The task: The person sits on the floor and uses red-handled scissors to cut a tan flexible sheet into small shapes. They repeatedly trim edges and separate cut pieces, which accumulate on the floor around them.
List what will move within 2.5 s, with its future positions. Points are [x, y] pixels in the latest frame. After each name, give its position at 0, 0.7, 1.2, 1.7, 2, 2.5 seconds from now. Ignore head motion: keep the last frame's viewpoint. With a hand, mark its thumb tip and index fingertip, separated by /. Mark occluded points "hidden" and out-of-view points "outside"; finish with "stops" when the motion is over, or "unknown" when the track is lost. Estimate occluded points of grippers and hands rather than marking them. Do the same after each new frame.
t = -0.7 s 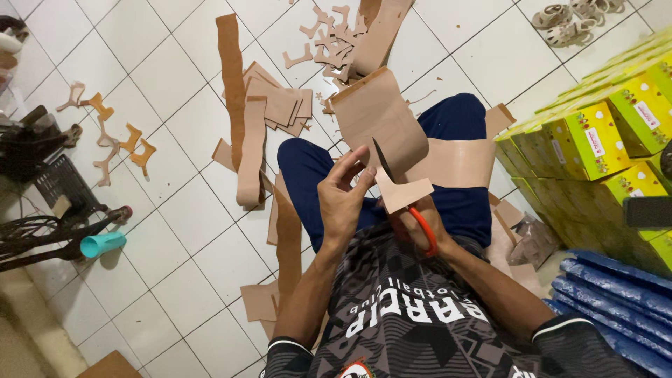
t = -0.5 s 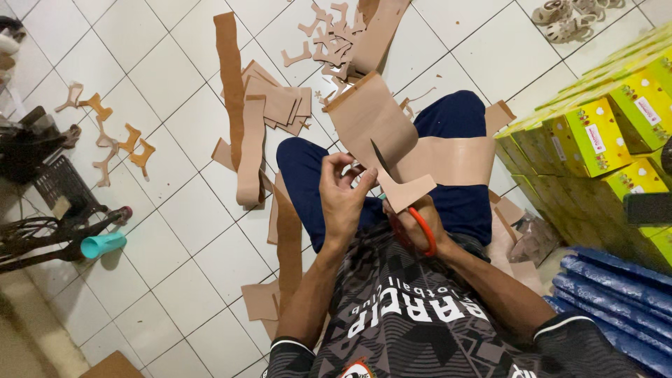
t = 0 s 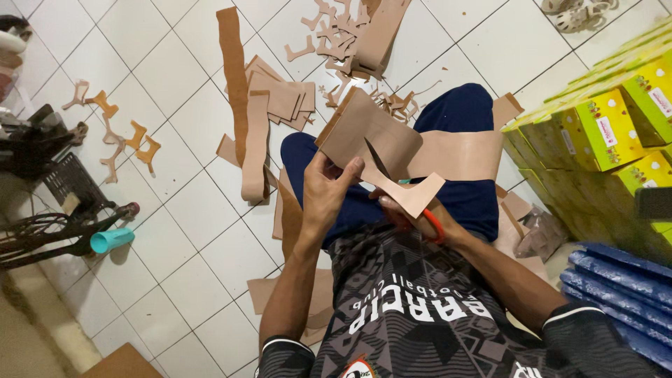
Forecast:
red-handled scissors: [407, 200] [394, 201] [392, 200] [378, 194] [372, 181] [379, 173]
L-shaped tan template piece: [408, 197] [419, 172] [418, 171] [390, 180] [354, 206] [339, 201]
square tan sheet piece: hidden hidden hidden hidden [308, 132] [315, 116]
left hand: [361, 161]/[354, 151] [361, 174]/[357, 169] [363, 174]/[360, 172] [330, 165]/[338, 160] [308, 153]/[309, 141] [313, 138]/[314, 130]
right hand: [385, 199]/[375, 199] [387, 202]/[379, 214] [386, 200]/[382, 217] [369, 198]/[370, 211] [362, 186]/[351, 192] [369, 176]/[377, 196]

